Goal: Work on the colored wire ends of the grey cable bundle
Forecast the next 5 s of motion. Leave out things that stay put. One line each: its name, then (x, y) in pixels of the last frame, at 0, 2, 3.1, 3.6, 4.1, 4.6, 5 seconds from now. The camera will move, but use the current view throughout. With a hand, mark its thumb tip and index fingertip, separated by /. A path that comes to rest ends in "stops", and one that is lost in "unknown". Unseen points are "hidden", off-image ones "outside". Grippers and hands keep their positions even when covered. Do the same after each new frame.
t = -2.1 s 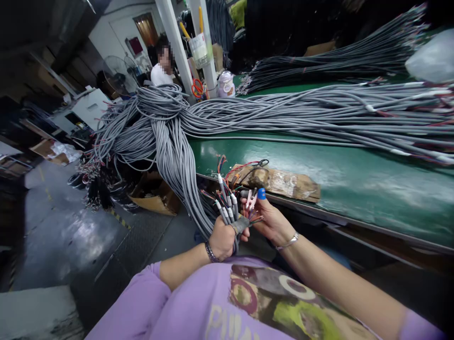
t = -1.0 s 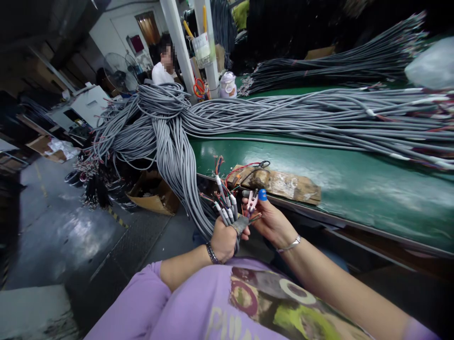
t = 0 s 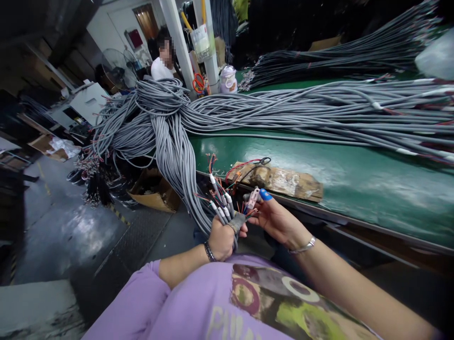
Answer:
grey cable bundle with colored wire ends: (223, 208) (234, 209) (234, 203) (232, 205) (231, 207) (231, 211) (230, 211)
left hand: (246, 213)/(243, 221) (257, 218)/(251, 227) (257, 214)/(254, 218) (255, 215)/(251, 224) (256, 215)/(250, 225) (253, 222)/(247, 230) (251, 222)/(246, 232)

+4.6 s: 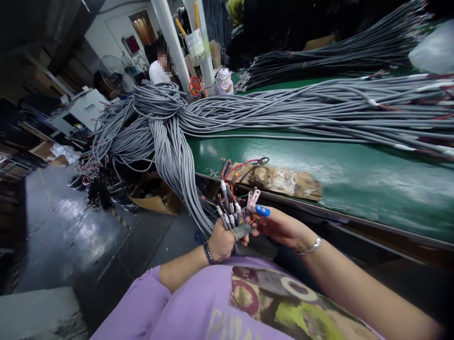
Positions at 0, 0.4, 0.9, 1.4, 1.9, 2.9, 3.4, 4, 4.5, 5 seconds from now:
left hand: (253, 223)/(247, 232) (250, 223)/(246, 233) (252, 214)/(248, 223) (251, 215)/(247, 224) (256, 229)/(250, 234) (250, 222)/(245, 229) (249, 221)/(244, 229) (254, 214)/(252, 220) (255, 212)/(251, 223) (253, 220)/(248, 226)
right hand: (254, 207)/(248, 215) (246, 218)/(249, 219) (254, 189)/(247, 197) (264, 191)/(248, 205) (247, 225)/(251, 230) (241, 219)/(246, 223) (244, 218)/(252, 224) (260, 192)/(250, 206) unknown

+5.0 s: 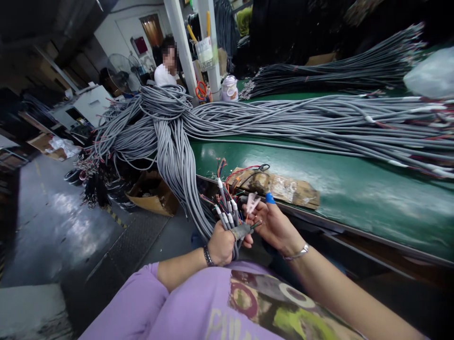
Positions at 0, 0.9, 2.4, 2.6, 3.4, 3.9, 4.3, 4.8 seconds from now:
left hand: (253, 223)/(248, 229) (251, 213)/(248, 223) (251, 229)/(248, 237) (248, 224)/(245, 236) (247, 223)/(244, 232) (248, 225)/(242, 232) (245, 224)/(242, 232) (249, 227)/(244, 234)
right hand: (264, 192)/(249, 203) (257, 195)/(249, 209) (245, 225)/(248, 230) (246, 224)/(250, 230) (249, 218)/(253, 226) (242, 224)/(247, 229) (240, 225)/(248, 229) (244, 221)/(249, 228)

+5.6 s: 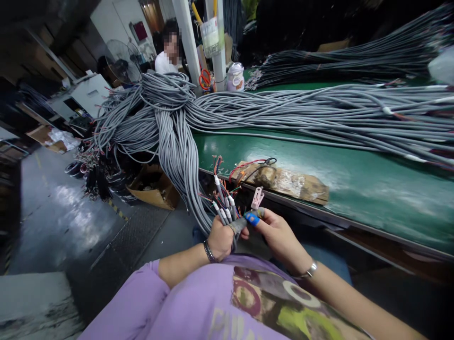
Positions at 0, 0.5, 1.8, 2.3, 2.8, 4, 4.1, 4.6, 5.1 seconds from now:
grey cable bundle with colored wire ends: (224, 209) (223, 207) (228, 206) (232, 202) (229, 206) (226, 207) (225, 208) (232, 213) (230, 206)
left hand: (250, 216)/(245, 227) (248, 217)/(244, 225) (255, 216)/(249, 222) (257, 209)/(253, 218) (256, 215)/(252, 224) (252, 215)/(248, 223) (251, 216)/(247, 226) (254, 224)/(250, 232) (256, 216)/(252, 225)
right hand: (245, 216)/(251, 222) (269, 201)/(271, 209) (264, 188)/(254, 197) (265, 189)/(247, 200) (268, 187)/(253, 197) (272, 197)/(252, 209) (263, 212)/(254, 218) (248, 220)/(253, 225) (269, 194)/(256, 206)

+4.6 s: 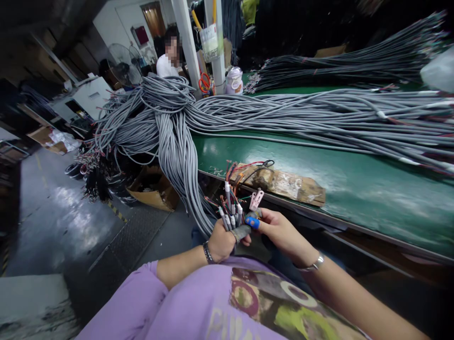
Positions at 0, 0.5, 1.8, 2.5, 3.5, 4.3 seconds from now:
grey cable bundle with colored wire ends: (231, 214) (229, 207) (226, 212) (219, 206) (228, 209) (230, 203)
left hand: (252, 225)/(248, 234) (254, 217)/(250, 227) (251, 220)/(248, 231) (243, 213)/(241, 223) (252, 216)/(248, 225) (254, 210)/(249, 220)
right hand: (246, 221)/(251, 226) (267, 196)/(254, 208) (255, 221)/(252, 225) (254, 220)/(253, 221) (264, 192)/(253, 203) (263, 189)/(251, 197)

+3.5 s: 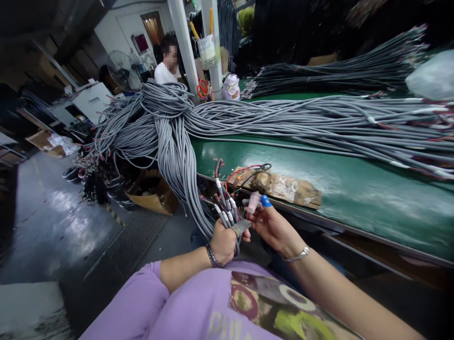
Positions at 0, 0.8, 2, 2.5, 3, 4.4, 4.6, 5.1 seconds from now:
grey cable bundle with colored wire ends: (227, 212) (229, 206) (223, 215) (225, 211) (225, 210) (219, 222) (207, 214) (173, 217)
left hand: (251, 219)/(247, 228) (252, 213)/(247, 223) (248, 228)/(247, 228) (251, 223)/(249, 221) (251, 225)/(249, 223) (239, 231)/(243, 234) (225, 220)/(228, 225) (190, 231)/(196, 229)
right hand: (262, 195)/(251, 206) (261, 192)/(249, 199) (246, 221)/(249, 227) (260, 195)/(248, 204) (264, 194)/(251, 204) (253, 240)/(250, 236) (251, 248)/(250, 246) (242, 248)/(246, 250)

